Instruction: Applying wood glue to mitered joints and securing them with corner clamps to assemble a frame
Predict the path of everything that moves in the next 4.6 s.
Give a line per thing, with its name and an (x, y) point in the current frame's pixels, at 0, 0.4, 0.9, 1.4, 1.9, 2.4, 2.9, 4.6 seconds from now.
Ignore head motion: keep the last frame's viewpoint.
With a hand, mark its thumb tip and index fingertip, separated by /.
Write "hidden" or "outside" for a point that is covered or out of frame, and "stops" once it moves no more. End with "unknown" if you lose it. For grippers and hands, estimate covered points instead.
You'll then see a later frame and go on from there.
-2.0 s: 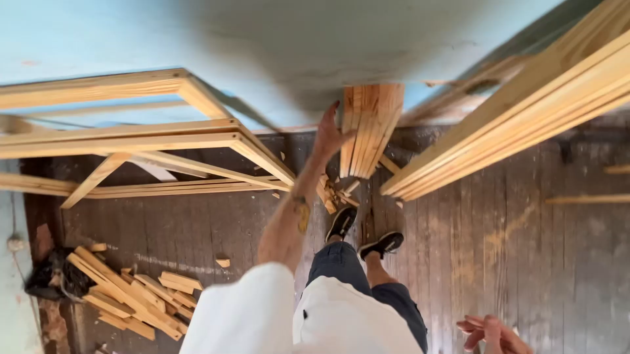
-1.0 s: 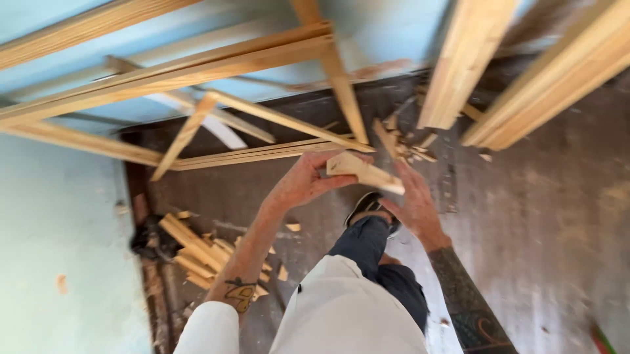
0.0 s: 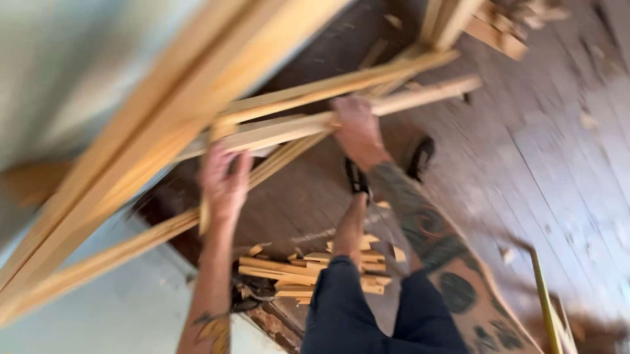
shorter mitered pine board: (346, 116) (339, 106) (334, 104) (332, 100) (331, 99) (337, 89) (328, 93) (345, 89)
left hand: (250, 155)/(235, 146) (253, 152)/(240, 140) (254, 145)/(241, 136) (255, 142)/(240, 132) (255, 136)/(243, 126) (250, 138)/(249, 138) (241, 138)/(232, 137) (235, 156)/(233, 157)
right hand: (334, 124)/(336, 104) (329, 105)/(328, 99) (333, 103)/(326, 98) (330, 99)/(322, 96) (334, 104)/(327, 89) (330, 108)/(325, 89) (340, 104)/(319, 79) (324, 105)/(316, 92)

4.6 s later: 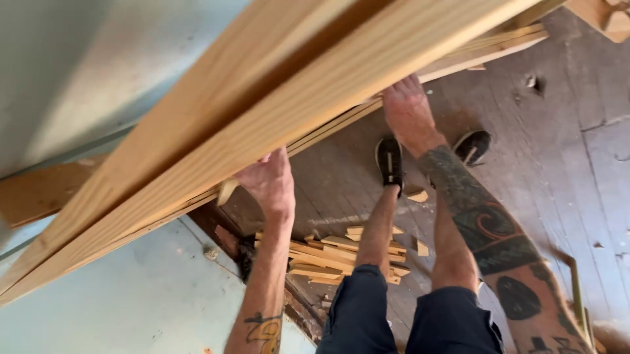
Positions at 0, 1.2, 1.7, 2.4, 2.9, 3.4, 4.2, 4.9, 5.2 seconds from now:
shorter mitered pine board: (418, 76) outside hidden hidden hidden hidden hidden hidden hidden
left hand: (273, 149)/(272, 151) outside unknown
right hand: (382, 91)/(376, 74) (559, 246)/(574, 221) outside unknown

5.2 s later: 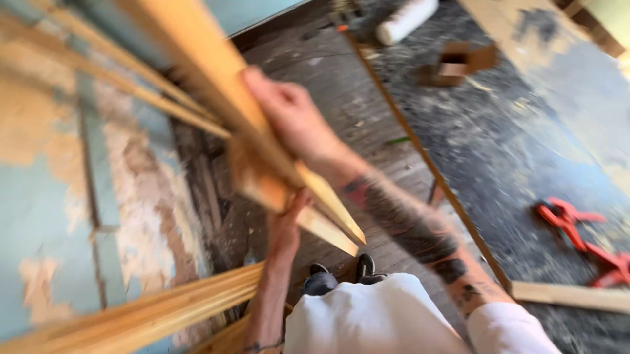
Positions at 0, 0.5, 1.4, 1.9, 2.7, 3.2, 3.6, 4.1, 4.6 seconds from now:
shorter mitered pine board: (298, 210) (301, 188) (237, 121) (296, 83) (333, 42) (322, 8) outside outside outside
longer mitered pine board: (241, 103) (287, 162) (450, 174) (443, 157) (417, 128) stops
white glue bottle: (408, 19) (408, 19) (408, 19) (408, 19) (408, 19) (408, 19) (408, 19) (401, 23) outside
left hand: (306, 192)/(284, 176) (308, 174)/(307, 147) (188, 96)/(210, 108) (251, 54)/(267, 70) outside/(301, 13) outside outside outside outside
right hand: (246, 80)/(237, 107) (355, 228)/(358, 195) (442, 180)/(461, 178) (437, 162)/(453, 162) (418, 132)/(407, 132) (359, 60)/(357, 32) outside (406, 20)/(398, 34) outside

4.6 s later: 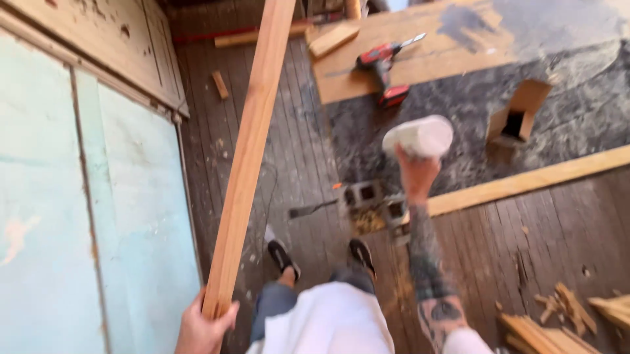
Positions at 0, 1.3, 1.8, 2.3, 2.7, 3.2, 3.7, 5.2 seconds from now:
shorter mitered pine board: (251, 148) (206, 38) (221, 28) (235, 50) (231, 47) stops
white glue bottle: (418, 139) (447, 147) (367, 74) outside outside outside outside outside
left hand: (237, 309)/(224, 299) (218, 51)/(214, 51) outside/(234, 9) (242, 34)/(246, 43) (242, 24)/(244, 33) stops
right hand: (400, 146)/(418, 144) (425, 147)/(448, 149) (377, 85)/(393, 55) outside outside outside outside outside

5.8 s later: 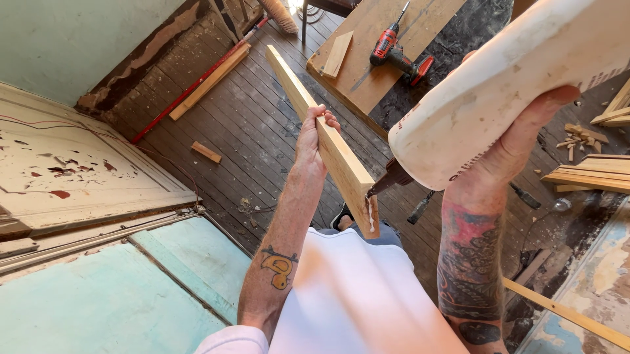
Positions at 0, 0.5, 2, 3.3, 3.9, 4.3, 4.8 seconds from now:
shorter mitered pine board: (321, 132) (320, 129) (291, 110) (307, 82) (310, 78) (310, 82) (313, 83)
white glue bottle: (512, 87) (516, 77) (453, 98) (482, 30) stops
left hand: (323, 105)/(323, 111) (323, 102)/(323, 108) (291, 80)/(289, 89) (307, 49)/(307, 58) (309, 45)/(309, 54) stops
right hand: (568, 105)/(493, 51) (570, 99)/(520, 33) (444, 98)/(458, 106) (406, 154)/(366, 108) (435, 148)/(377, 123) (450, 141)/(387, 132) (464, 137)/(389, 126)

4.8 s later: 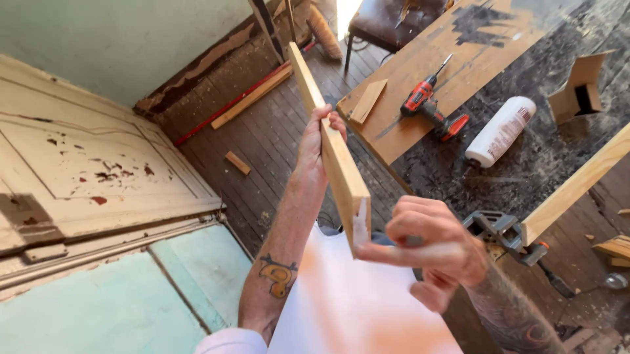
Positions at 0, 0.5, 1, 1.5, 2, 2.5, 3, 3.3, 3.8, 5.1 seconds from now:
right hand: (428, 287)/(362, 242) (422, 264)/(359, 221) (411, 235)/(356, 200) (407, 217)/(366, 189) (421, 276)/(363, 238) (423, 250)/(358, 209) (433, 265)/(367, 213) (428, 288)/(363, 235) (407, 237)/(357, 190) (428, 262)/(371, 213)

